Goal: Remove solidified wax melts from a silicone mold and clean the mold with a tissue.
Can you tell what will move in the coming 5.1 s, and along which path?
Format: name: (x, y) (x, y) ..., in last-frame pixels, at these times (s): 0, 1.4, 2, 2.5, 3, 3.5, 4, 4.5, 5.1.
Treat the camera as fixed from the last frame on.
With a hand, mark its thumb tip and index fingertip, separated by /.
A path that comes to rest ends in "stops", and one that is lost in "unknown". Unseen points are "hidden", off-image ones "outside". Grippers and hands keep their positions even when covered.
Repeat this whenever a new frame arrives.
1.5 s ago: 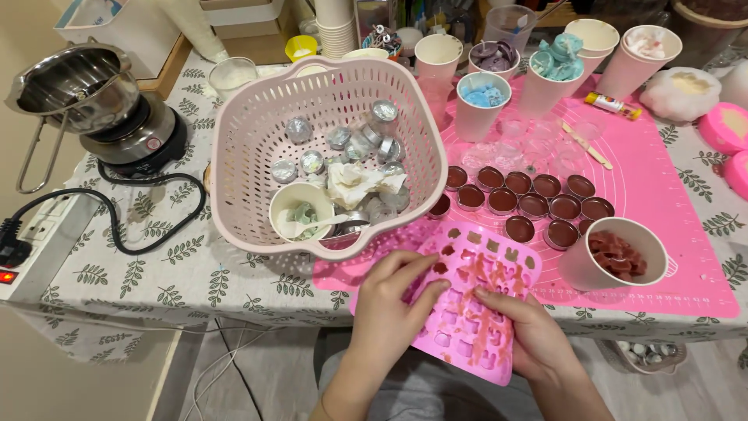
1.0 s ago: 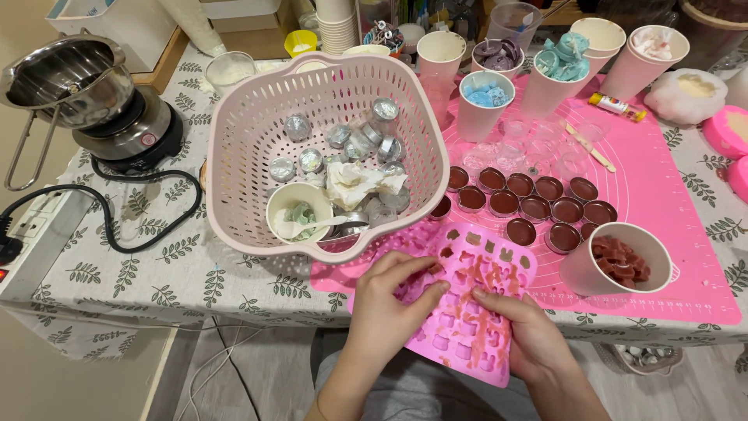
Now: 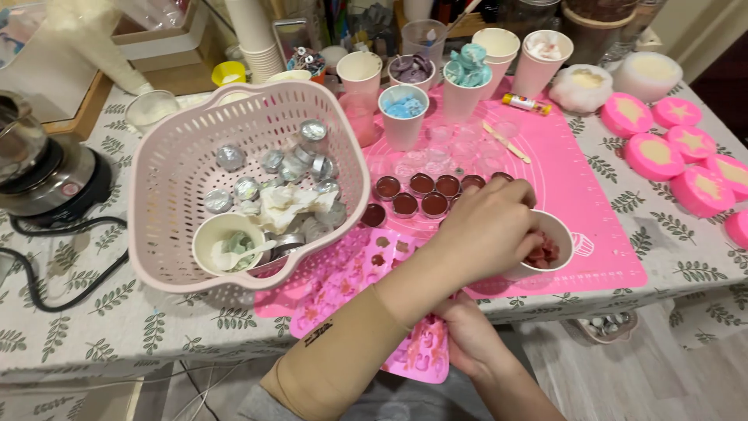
pink silicone mold: (376, 304) (391, 309) (390, 311) (387, 312) (382, 312) (376, 310) (385, 309) (429, 307) (378, 291)
paper cup of red wax melts: (538, 246) (538, 246) (538, 246) (538, 246) (538, 246) (530, 236) (616, 177) (609, 170) (563, 180)
small gray-green wax melt: hidden (446, 260) (441, 261) (450, 260) hidden hidden hidden hidden (425, 235)
small gray-green wax melt: hidden (430, 258) (426, 259) (434, 257) hidden hidden hidden hidden (414, 238)
small gray-green wax melt: (402, 247) (417, 255) (415, 254) (419, 256) (404, 257) (401, 257) hidden hidden (400, 239)
small gray-green wax melt: (382, 242) (400, 252) (400, 251) (400, 254) (385, 255) (383, 254) hidden hidden (383, 242)
small gray-green wax melt: hidden (385, 251) (384, 250) (383, 254) hidden hidden hidden hidden (367, 243)
left hand: (536, 243)/(530, 229) (390, 299)/(364, 261) (376, 284)/(365, 257) (381, 271)/(376, 261) (526, 231)/(526, 223) (540, 277)/(559, 163) (631, 218)/(656, 98) (615, 208)/(635, 105) (389, 354)/(354, 258)
right hand: (422, 293)/(412, 272) (435, 296)/(420, 294) (431, 296)/(417, 294) (445, 291)/(427, 287) (450, 303)/(437, 285) (443, 309)/(429, 302) (451, 304)/(437, 292) (492, 294)/(476, 281) (431, 268)/(438, 238)

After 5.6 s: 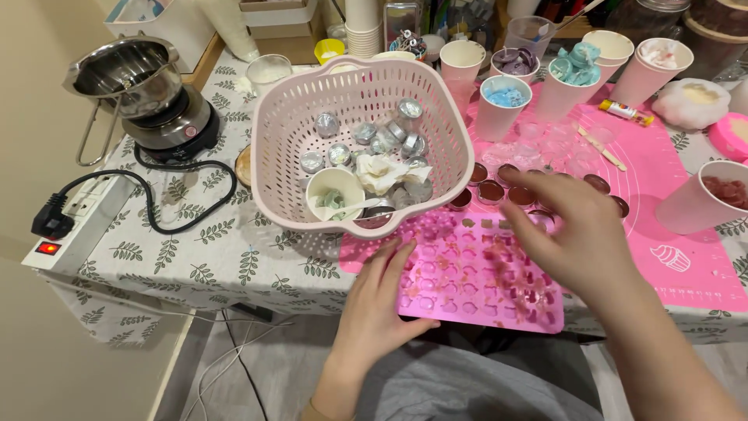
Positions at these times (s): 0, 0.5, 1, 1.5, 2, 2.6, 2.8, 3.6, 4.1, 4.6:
crumpled white tissue: (387, 172) (375, 141) (503, 226) (483, 246) (487, 247) (502, 290) (511, 262) (497, 243) (471, 248) (474, 260)
left hand: (434, 325)/(407, 241) (431, 322)/(399, 244) (456, 328)/(444, 232) (466, 330)/(456, 228) (464, 329)/(459, 228) (463, 330)/(458, 227) (463, 328)/(457, 227) (474, 344)/(471, 253) (445, 311)/(454, 307) (448, 307)/(458, 298)
right hand: (504, 208)/(504, 173) (398, 147)/(394, 140) (518, 250)/(508, 222) (496, 271)/(486, 248) (501, 264)/(496, 245) (523, 305)/(512, 290) (538, 272)/(522, 258) (519, 248)/(511, 228) (486, 255)/(478, 232) (492, 266)/(483, 249)

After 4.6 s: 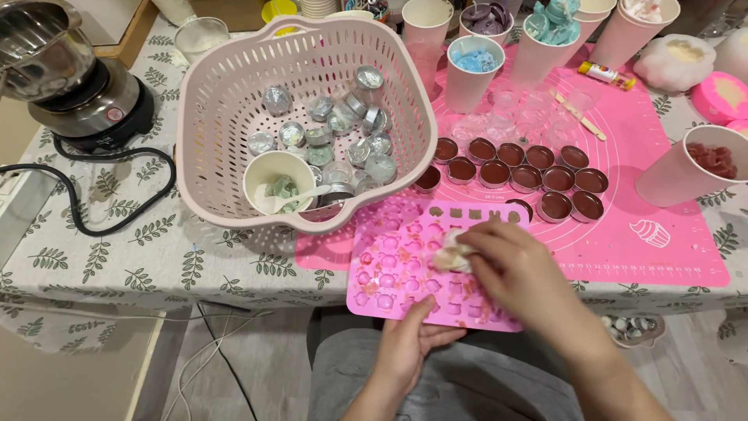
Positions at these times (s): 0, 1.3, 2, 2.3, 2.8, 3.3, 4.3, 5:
crumpled white tissue: (453, 253) (473, 295) (480, 287) (480, 287) (504, 242) (525, 241) outside hidden
left hand: (429, 300)/(440, 289) (425, 292)/(463, 287) (432, 295)/(468, 284) (444, 298)/(477, 285) (443, 297)/(475, 286) (448, 299)/(478, 287) (451, 297)/(477, 287) (445, 301)/(470, 288)
right hand: (473, 257)/(463, 239) (469, 315)/(468, 283) (485, 299)/(464, 271) (495, 300)/(467, 280) (506, 249)/(492, 224) (526, 238)/(508, 206) outside (636, 19)/(653, 16)

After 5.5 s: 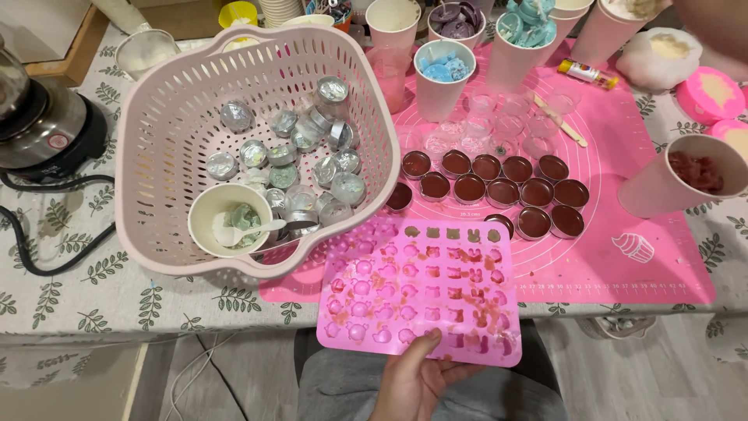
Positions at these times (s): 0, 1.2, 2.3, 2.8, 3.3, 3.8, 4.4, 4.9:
pink silicone mold: (421, 290) (408, 328) (416, 324) (416, 323) (412, 319) (412, 318) (425, 318) (429, 319)
small gray-green wax melt: (493, 235) (503, 292) (505, 283) (505, 288) (505, 292) (505, 290) (632, 240) (738, 198)
small gray-green wax melt: (473, 235) (480, 284) hidden hidden hidden hidden hidden hidden
small gray-green wax melt: (452, 233) (459, 277) hidden hidden hidden hidden hidden hidden
small gray-green wax melt: (432, 232) (439, 270) hidden hidden hidden hidden hidden hidden
small gray-green wax melt: (411, 232) (417, 262) (420, 264) (421, 266) (424, 267) hidden hidden hidden
left hand: (432, 332)/(449, 313) (402, 371)/(420, 332) (510, 306)/(495, 268) (510, 305)/(501, 275) (508, 303)/(503, 281) (507, 295)/(499, 279) (728, 231)/(705, 211) (740, 175)/(725, 163)

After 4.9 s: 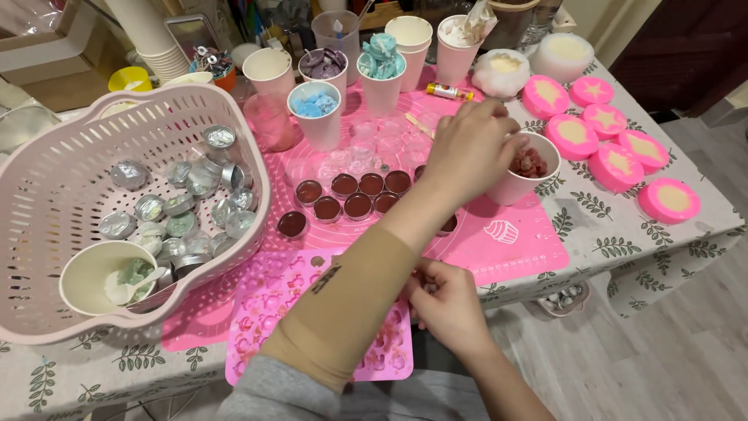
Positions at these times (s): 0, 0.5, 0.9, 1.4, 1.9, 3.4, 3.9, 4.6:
pink silicone mold: (324, 316) (316, 323) (316, 329) (313, 325) (315, 321) (314, 335) (307, 342) (317, 327)
small gray-green wax melt: hidden (348, 264) (347, 265) hidden hidden (347, 272) (336, 287) (349, 275)
left hand: (521, 143)/(514, 137) (356, 272)/(345, 247) (348, 287)/(333, 259) (362, 290)/(351, 261) (352, 267)/(350, 254) (338, 306)/(322, 271) (343, 303)/(328, 274) (350, 282)/(345, 271)
right hand: (405, 280)/(399, 275) (382, 279)/(396, 257) (387, 269)/(374, 273) (391, 269)/(376, 269) (394, 265)/(377, 264) (367, 276)/(363, 273) (364, 285)/(357, 286) (378, 279)/(365, 273)

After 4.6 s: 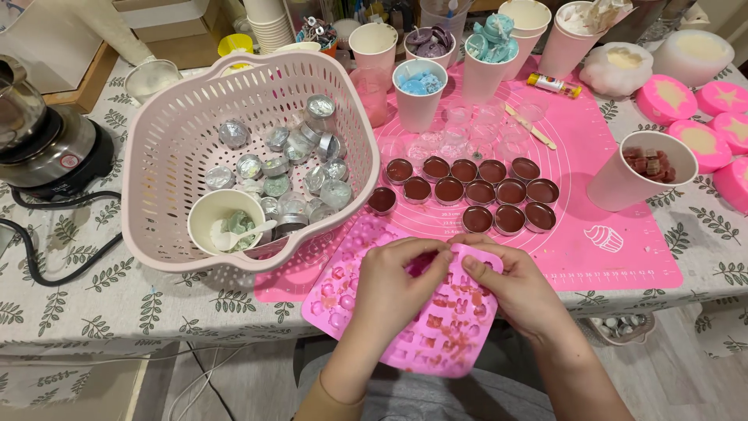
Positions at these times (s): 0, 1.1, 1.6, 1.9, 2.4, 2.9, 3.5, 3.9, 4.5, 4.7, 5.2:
pink silicone mold: (403, 295) (391, 286) (410, 285) (398, 293) (383, 294) (379, 296) (390, 296) (388, 290) (385, 286) (388, 289) (373, 285)
small gray-green wax melt: hidden hidden hidden (428, 249) (413, 252) (404, 256) (441, 220) (624, 159) hidden hidden hidden
left hand: (449, 255)/(442, 245) (675, 158)/(659, 146) (632, 143)/(620, 118) (428, 268)/(415, 239) (413, 271)/(398, 242) (414, 268)/(402, 247) (446, 225)/(440, 217) (619, 165)/(601, 155) (639, 144)/(641, 117) (518, 198)/(519, 161) (401, 264)/(384, 233)
right hand: (468, 259)/(452, 252) (460, 264)/(455, 259) (467, 254)/(451, 243) (444, 262)/(436, 241) (428, 266)/(422, 266) (429, 266)/(422, 266) (442, 258)/(435, 252) (445, 260)/(441, 248) (443, 257)/(441, 239) (440, 256)/(436, 234) (408, 251)/(404, 249)

